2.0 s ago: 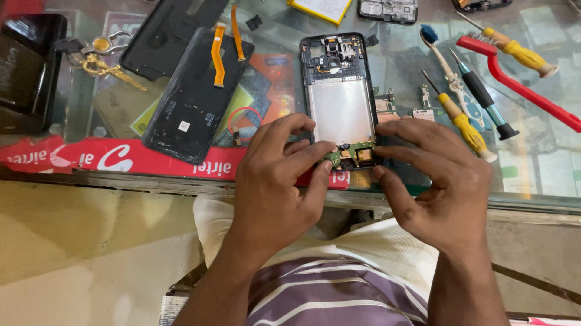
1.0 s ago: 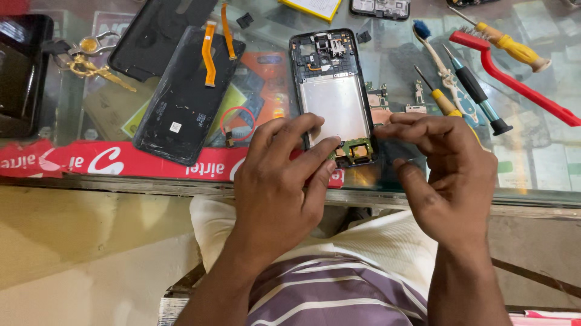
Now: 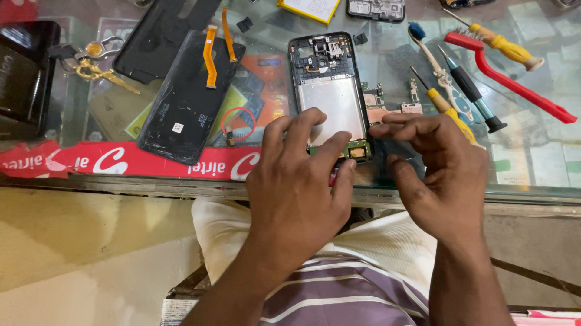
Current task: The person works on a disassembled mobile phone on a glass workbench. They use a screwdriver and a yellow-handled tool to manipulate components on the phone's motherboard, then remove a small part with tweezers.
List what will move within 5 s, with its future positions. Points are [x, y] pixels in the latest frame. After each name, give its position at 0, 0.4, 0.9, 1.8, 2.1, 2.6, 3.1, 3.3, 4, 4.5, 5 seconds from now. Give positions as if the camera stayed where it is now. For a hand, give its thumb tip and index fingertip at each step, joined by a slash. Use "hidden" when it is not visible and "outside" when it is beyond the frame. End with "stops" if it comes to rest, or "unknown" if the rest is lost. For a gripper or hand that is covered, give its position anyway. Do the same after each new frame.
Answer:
small green circuit board: [354, 149] [387, 169] [375, 175] [363, 192] [356, 191] [354, 196] [352, 197] [355, 200] [346, 207] stops
open phone chassis: [330, 100] [371, 119] [362, 125] [351, 136] [345, 134] [343, 138] [343, 141] [345, 146] [341, 150] [341, 154] [338, 154]
left hand: [348, 166]/[345, 138] [397, 184]/[399, 163] [384, 189]/[388, 166] [351, 220]/[355, 193] [350, 215]/[349, 190] [346, 218]/[345, 193] [346, 218]/[347, 197] [347, 224]/[347, 197] [337, 228]/[328, 210] [320, 239]/[330, 208] [338, 230]/[330, 216]
right hand: [396, 161]/[401, 136] [442, 180]/[445, 159] [408, 186]/[409, 169] [394, 201]/[394, 184] [380, 208]/[390, 188] [375, 211]/[432, 165] [363, 219]/[363, 201] [369, 220]/[366, 204] [371, 225]/[366, 209] stops

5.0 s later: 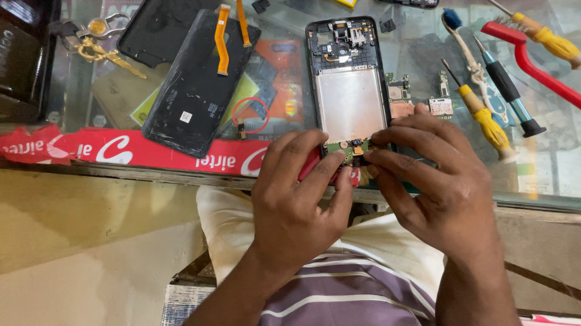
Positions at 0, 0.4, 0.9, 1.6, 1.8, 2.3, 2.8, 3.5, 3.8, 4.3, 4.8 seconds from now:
small green circuit board: [350, 150] [353, 152] [354, 157] [352, 156] [354, 156] [359, 158] [352, 157] [346, 154] [346, 153] [354, 155] [380, 191]
open phone chassis: [348, 91] [352, 93] [353, 97] [352, 99] [352, 99] [351, 99] [347, 97] [338, 96] [337, 93] [340, 86] [363, 101]
left hand: [342, 170]/[336, 153] [347, 171]/[338, 156] [348, 176]/[340, 157] [354, 183]/[358, 152] [354, 185]/[360, 154] [358, 185]/[359, 155] [350, 184]/[355, 153] [346, 178]/[333, 149] [313, 183]/[304, 143] [311, 174]/[314, 151] [296, 163]/[314, 162]
right hand: [373, 169]/[371, 151] [371, 174]/[372, 154] [377, 174]/[384, 154] [375, 174]/[380, 159] [378, 174]/[386, 149] [428, 173]/[454, 133] [384, 176]/[379, 153] [373, 170]/[369, 150] [373, 172]/[371, 148] [376, 170]/[372, 156] [388, 177]/[387, 165]

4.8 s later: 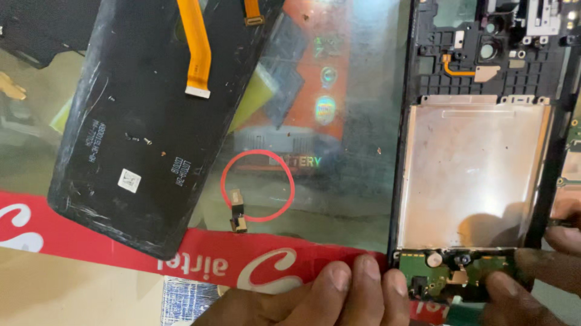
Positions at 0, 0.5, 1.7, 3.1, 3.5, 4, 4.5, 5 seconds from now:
small green circuit board: [458, 273] [456, 269] outside outside outside outside outside outside
open phone chassis: [477, 136] [475, 137] outside outside outside outside outside outside
left hand: [345, 256]/[383, 278] [339, 258]/[385, 283] outside outside outside outside outside outside
right hand: [473, 249]/[481, 238] [474, 256]/[485, 246] outside outside outside outside outside outside

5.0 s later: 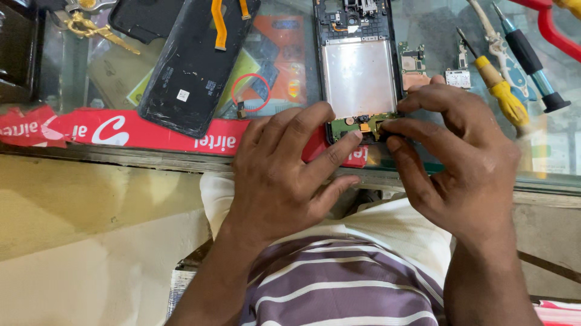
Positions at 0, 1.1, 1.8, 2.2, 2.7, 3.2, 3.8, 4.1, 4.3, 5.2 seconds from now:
left hand: [356, 184]/[356, 136] [357, 183]/[355, 133] [363, 181]/[362, 128] [367, 174]/[359, 126] [360, 179]/[349, 122] [351, 178]/[336, 136] [351, 177]/[337, 126] [354, 180]/[348, 127] [356, 180]/[346, 129] [356, 175]/[347, 127]
right hand: [393, 135]/[393, 119] [392, 137]/[388, 114] [414, 138]/[405, 105] [404, 150]/[408, 110] [394, 144]/[400, 111] [392, 143]/[385, 121] [389, 144]/[385, 117] [390, 145]/[393, 111] stops

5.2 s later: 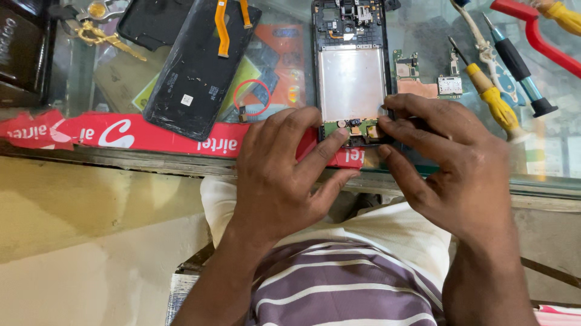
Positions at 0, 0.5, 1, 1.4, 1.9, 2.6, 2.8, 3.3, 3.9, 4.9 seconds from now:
teal and black screwdriver: [516, 63] [516, 63] [516, 63] [516, 63] [516, 63] [516, 63] [516, 63] [516, 63] [516, 63] [221, 97]
left hand: [352, 177]/[343, 131] [356, 175]/[343, 131] [367, 178]/[349, 133] [373, 178]/[354, 132] [371, 176]/[351, 131] [370, 177]/[351, 132] [372, 177]/[351, 132] [329, 171]/[287, 155] [328, 168]/[297, 152] [314, 164]/[300, 142]
right hand: [385, 148]/[384, 116] [383, 146]/[384, 119] [383, 145]/[382, 116] [383, 144]/[382, 114] [384, 147]/[384, 117] [383, 148]/[387, 112] [384, 149]/[393, 112] [509, 145]/[504, 138] [534, 84]/[552, 60] [253, 122]/[247, 106]

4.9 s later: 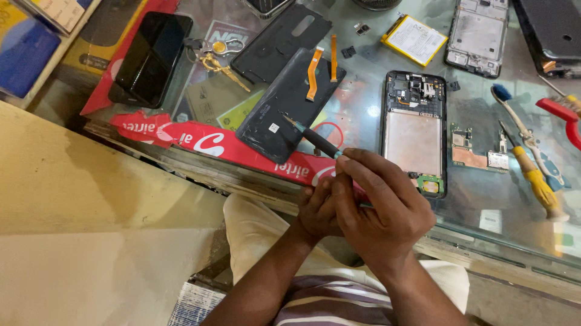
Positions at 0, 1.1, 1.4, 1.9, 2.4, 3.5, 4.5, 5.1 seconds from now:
teal and black screwdriver: [320, 143] [310, 113] [328, 122] [471, 200] [455, 209] [451, 208] [498, 209] [497, 209]
left hand: [360, 208]/[354, 187] [366, 216]/[357, 193] [370, 218]/[358, 189] [375, 218]/[357, 192] [393, 201]/[381, 174] [391, 205]/[385, 182] [395, 209]/[405, 185] [389, 208]/[406, 184]
right hand: [342, 167]/[346, 155] [331, 133]/[332, 122] [359, 142]/[361, 132] [515, 220]/[525, 218] [495, 224]/[505, 224] [496, 228]/[499, 227] [541, 235]/[556, 237] [537, 233]/[554, 235]

